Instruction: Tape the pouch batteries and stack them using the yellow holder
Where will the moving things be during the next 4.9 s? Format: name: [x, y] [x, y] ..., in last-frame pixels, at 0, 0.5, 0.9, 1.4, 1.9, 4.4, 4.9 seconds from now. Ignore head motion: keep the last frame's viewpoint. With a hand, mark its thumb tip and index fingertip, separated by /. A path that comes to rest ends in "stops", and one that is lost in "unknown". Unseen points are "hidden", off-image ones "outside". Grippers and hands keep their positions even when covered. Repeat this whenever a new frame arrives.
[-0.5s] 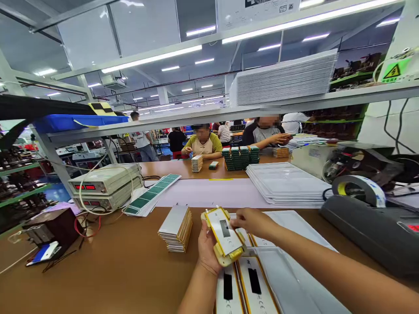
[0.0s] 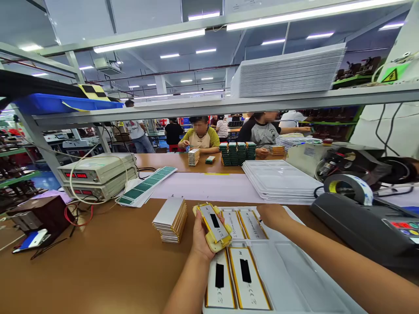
plain silver pouch battery: [252, 224] [252, 224] [251, 226] [219, 216] [216, 221] hidden hidden
right hand: [266, 217]/[264, 218] [267, 220]/[263, 224] [256, 211]/[263, 221] [222, 207]/[225, 213] [280, 227]/[278, 230] [323, 75]/[353, 64] unknown

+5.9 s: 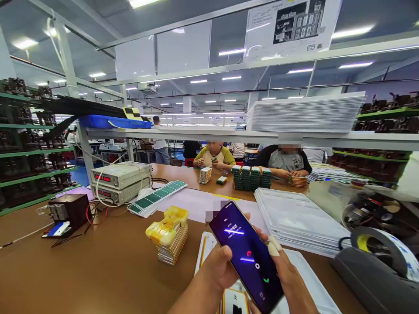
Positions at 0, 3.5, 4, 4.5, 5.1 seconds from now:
yellow plastic holder: [167, 225] [167, 225] [167, 225] [180, 214] [214, 237]
thin black pry stick: hidden hidden [306, 295] [311, 292] outside
right hand: [256, 292]/[275, 252] [309, 200]/[308, 205] [318, 302]/[305, 286] [333, 313]/[307, 288] [312, 305]/[306, 313]

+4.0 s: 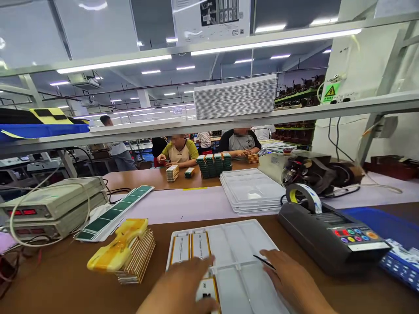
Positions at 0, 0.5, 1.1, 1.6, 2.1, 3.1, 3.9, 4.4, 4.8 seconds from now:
yellow plastic holder: [120, 244] [134, 235] [176, 246] [174, 250] [175, 248] [173, 256] [173, 266] [171, 263] [173, 262]
pouch battery with black tape: hidden outside outside outside outside [210, 302] [168, 258] [167, 256] [169, 254]
thin black pry stick: [264, 262] [269, 257] [275, 276] [226, 307] [228, 308] hidden [207, 239] [215, 250] [212, 242]
left hand: [209, 298]/[211, 259] [144, 235]/[135, 240] [169, 237]/[179, 237] [168, 240]/[176, 239] [171, 241]/[176, 239] [160, 243]/[177, 240] [155, 244]/[174, 241] [154, 243]/[171, 241] [157, 242]/[173, 239]
right hand: [271, 266]/[262, 255] [282, 269]/[265, 255] [266, 272]/[264, 280] [229, 294]/[230, 298] [234, 296]/[238, 307] [211, 299]/[219, 299] [206, 232]/[210, 234] [217, 244]/[218, 244] [216, 238]/[216, 239]

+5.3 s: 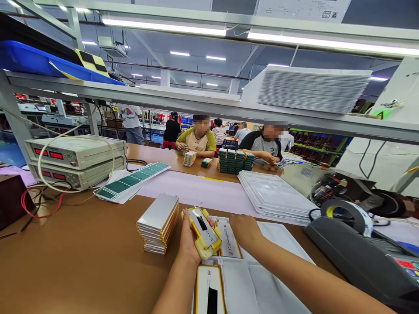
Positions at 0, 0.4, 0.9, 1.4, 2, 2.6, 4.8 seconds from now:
yellow plastic holder: [204, 235] [203, 234] [205, 233] [206, 243] [205, 238] [207, 237] [210, 241]
pouch battery with black tape: [203, 227] [203, 225] [203, 225] [209, 243] hidden hidden hidden
plain silver pouch battery: [228, 239] [228, 239] [227, 234] [204, 220] [202, 226] [204, 228] [161, 208]
thin black pry stick: hidden hidden hidden hidden [264, 257] [272, 269] [272, 281]
left hand: [189, 211]/[204, 213] [189, 211]/[205, 214] [190, 210]/[206, 213] [189, 211]/[210, 210] [187, 212]/[204, 211] [213, 225]/[212, 216] [207, 226]/[213, 230]
right hand: [238, 226]/[234, 225] [237, 230]/[231, 229] [230, 232]/[229, 235] [209, 219]/[208, 220] [264, 246]/[270, 257] [279, 262]/[272, 262] [273, 275]/[274, 284]

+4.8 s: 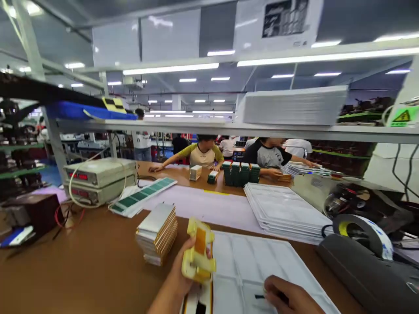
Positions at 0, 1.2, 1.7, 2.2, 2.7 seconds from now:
yellow plastic holder: [199, 250] [194, 245] [198, 258] [187, 247] [185, 251]
pouch battery with black tape: [200, 304] [243, 295] [201, 251] [192, 242] [191, 246]
thin black pry stick: [261, 297] hidden [221, 250] [216, 248] hidden
left hand: [197, 236]/[203, 241] [189, 237]/[200, 235] [185, 232]/[207, 233] [183, 225]/[194, 228] [183, 227]/[195, 232]
right hand: [262, 290]/[264, 300] [240, 287]/[255, 298] [221, 240]/[228, 248] [221, 247]/[221, 251] [207, 237]/[210, 242]

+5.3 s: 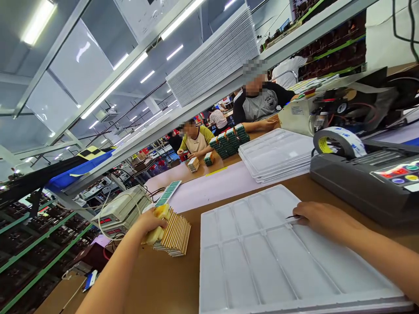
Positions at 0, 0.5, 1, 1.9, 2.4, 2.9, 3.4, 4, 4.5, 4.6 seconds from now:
yellow plastic holder: hidden [156, 225] [151, 223] [151, 223] [151, 223] [151, 223] [151, 223] [155, 220] [146, 239] [145, 241]
white plastic compartment tray: [272, 247] [273, 241] [248, 196] [253, 146] [266, 146] [269, 148] [273, 151] stops
thin black pry stick: [292, 217] [291, 207] [299, 199] [258, 148] [271, 149] [276, 154] [286, 207] [308, 232] [308, 228] [309, 227]
right hand: [301, 218]/[303, 224] [298, 207]/[293, 212] [306, 196]/[293, 193] [259, 151]/[265, 148] [275, 152]/[279, 150] [278, 154]/[282, 153] [285, 209]/[283, 207] [312, 231]/[302, 227] [314, 228]/[304, 228] [314, 227]/[305, 228]

